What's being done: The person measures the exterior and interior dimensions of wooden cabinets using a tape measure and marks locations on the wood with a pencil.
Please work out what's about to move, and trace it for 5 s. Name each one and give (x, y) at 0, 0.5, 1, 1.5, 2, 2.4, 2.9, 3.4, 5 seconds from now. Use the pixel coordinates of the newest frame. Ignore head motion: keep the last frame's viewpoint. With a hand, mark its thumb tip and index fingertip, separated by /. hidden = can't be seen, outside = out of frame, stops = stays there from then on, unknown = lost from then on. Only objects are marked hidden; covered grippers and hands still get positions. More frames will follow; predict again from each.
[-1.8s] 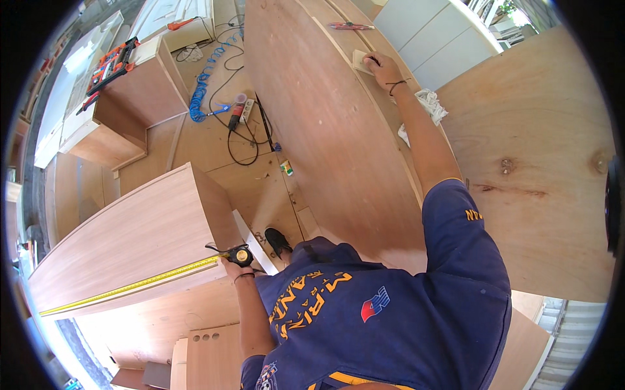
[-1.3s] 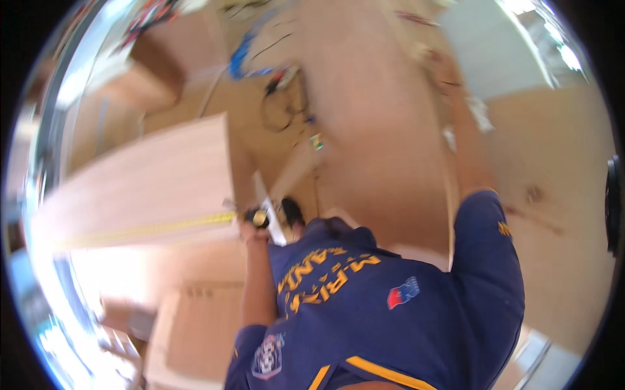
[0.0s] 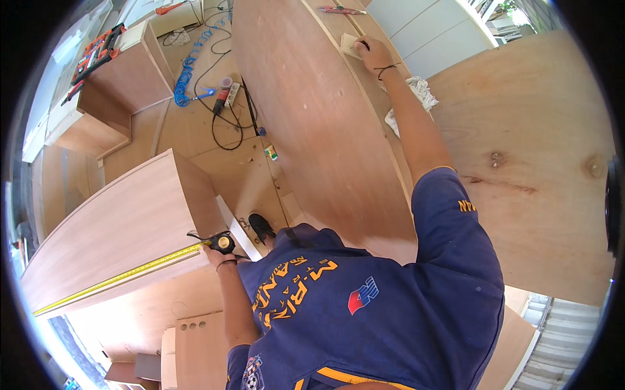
right hand: (357, 43)/(357, 43) (356, 43)/(356, 41) (358, 42)/(358, 41) (369, 38)/(367, 35) (372, 34)/(371, 31) (372, 33)/(370, 30) (369, 36)/(367, 32) (370, 36)/(368, 32) (367, 45)/(362, 39)

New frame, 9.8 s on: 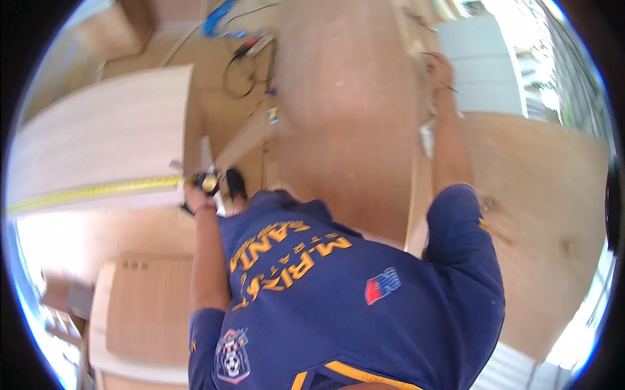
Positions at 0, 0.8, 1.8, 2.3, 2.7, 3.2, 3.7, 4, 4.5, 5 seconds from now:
left hand: (190, 176)/(197, 169) (180, 182)/(190, 172) (181, 183)/(191, 174) (189, 180)/(196, 174) (175, 192)/(187, 184) (178, 189)/(186, 182) stops
right hand: (428, 59)/(426, 55) (424, 55)/(422, 55) (424, 56)/(422, 55) (435, 59)/(434, 55) (444, 59)/(441, 56) stops

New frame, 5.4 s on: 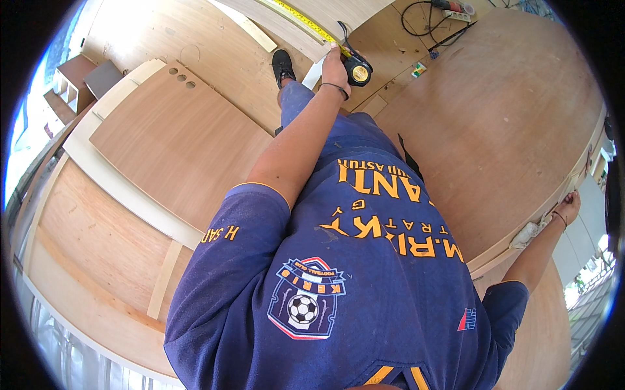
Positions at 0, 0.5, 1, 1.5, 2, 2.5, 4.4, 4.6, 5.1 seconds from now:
black and yellow tape measure: (358, 71) (353, 73) (336, 64) (339, 63) (339, 65) (336, 91) (311, 100) (297, 93) (245, 87)
left hand: (333, 45)/(346, 50) (338, 50)/(349, 54) (319, 41)/(338, 43) (321, 42)/(340, 43) (329, 45)/(340, 48) (312, 62)/(324, 66) (200, 4)/(211, 2) (209, 3)/(218, 1) (190, 27)/(200, 30)
right hand: (574, 193)/(574, 189) (567, 191)/(568, 184) (570, 166)/(569, 164) (571, 166)/(569, 165) (568, 167)/(567, 164) (588, 180)/(585, 176) (302, 81)/(310, 89) (291, 75)/(300, 81) (243, 77)/(250, 79)

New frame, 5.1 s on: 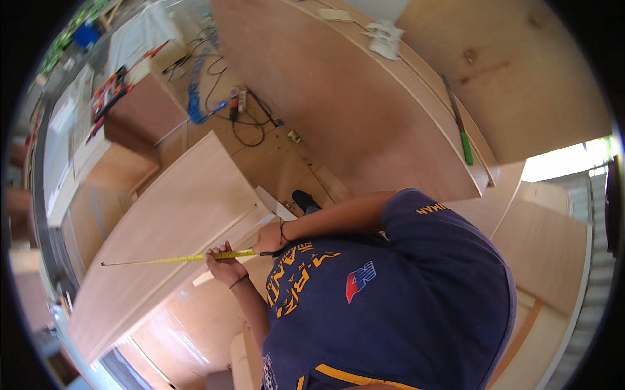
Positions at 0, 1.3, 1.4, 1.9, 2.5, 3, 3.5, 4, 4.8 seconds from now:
black and yellow tape measure: (264, 252) (267, 241) (265, 238) (285, 230) (286, 242) (293, 229) (287, 220) (284, 216) (292, 212)
metal file with green handle: (457, 119) (457, 119) (457, 119) (460, 125) (461, 84) (285, 175) (261, 190) (262, 188) (253, 194)
left hand: (206, 256)/(212, 253) (249, 225)/(261, 220) (250, 223)/(261, 216) (273, 215)/(279, 213) (264, 229)/(273, 228) (268, 213)/(279, 219) (263, 199)/(276, 208) (258, 197)/(277, 206) (267, 203)/(279, 212)
right hand: (258, 251)/(263, 249) (259, 239)/(259, 237) (264, 236)/(263, 228) (451, 106)/(460, 103) (459, 77)/(459, 84) (301, 170)/(295, 169) (272, 183)/(274, 185) (272, 186)/(273, 184) (262, 191)/(266, 190)

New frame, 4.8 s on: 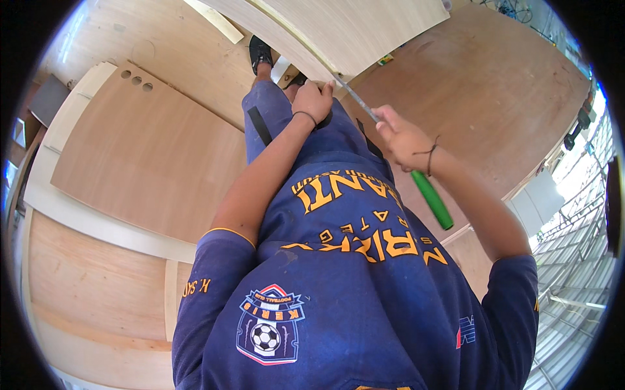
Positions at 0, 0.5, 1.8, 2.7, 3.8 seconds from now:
black and yellow tape measure: (323, 118) (324, 117) (327, 119) (336, 118) (343, 116)
metal file with green handle: (396, 146) (403, 145) (409, 149) (395, 143) (384, 145)
left hand: (332, 82)/(316, 93) (333, 83)/(319, 88) (346, 87)/(323, 82) (359, 86)/(337, 79) (365, 86)/(316, 75)
right hand: (381, 124)/(374, 116) (394, 121)/(382, 118) (398, 119)/(390, 112) stops

